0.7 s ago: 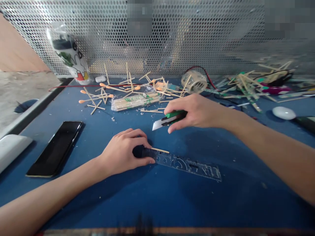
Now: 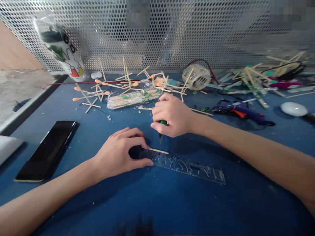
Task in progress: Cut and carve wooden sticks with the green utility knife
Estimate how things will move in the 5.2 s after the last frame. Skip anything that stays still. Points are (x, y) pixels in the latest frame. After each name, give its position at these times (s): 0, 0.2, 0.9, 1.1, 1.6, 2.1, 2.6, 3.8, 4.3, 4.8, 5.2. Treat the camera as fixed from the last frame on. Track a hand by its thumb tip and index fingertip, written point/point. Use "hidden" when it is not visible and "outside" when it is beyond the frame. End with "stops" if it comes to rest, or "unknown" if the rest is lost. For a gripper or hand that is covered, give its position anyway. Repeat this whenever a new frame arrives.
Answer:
green utility knife: (163, 123) (161, 128) (160, 129) (159, 129) (160, 129) (159, 129) (159, 129) (159, 131) (161, 127) (159, 131) (160, 131)
left hand: (152, 161)/(147, 151) (152, 162)/(147, 152) (152, 161)/(146, 151) (151, 160)/(147, 151) (152, 162)/(155, 137) (156, 168)/(160, 136) (155, 165)/(157, 152) (155, 164)/(157, 155) stops
right hand: (152, 125)/(164, 126) (152, 130)/(162, 131) stops

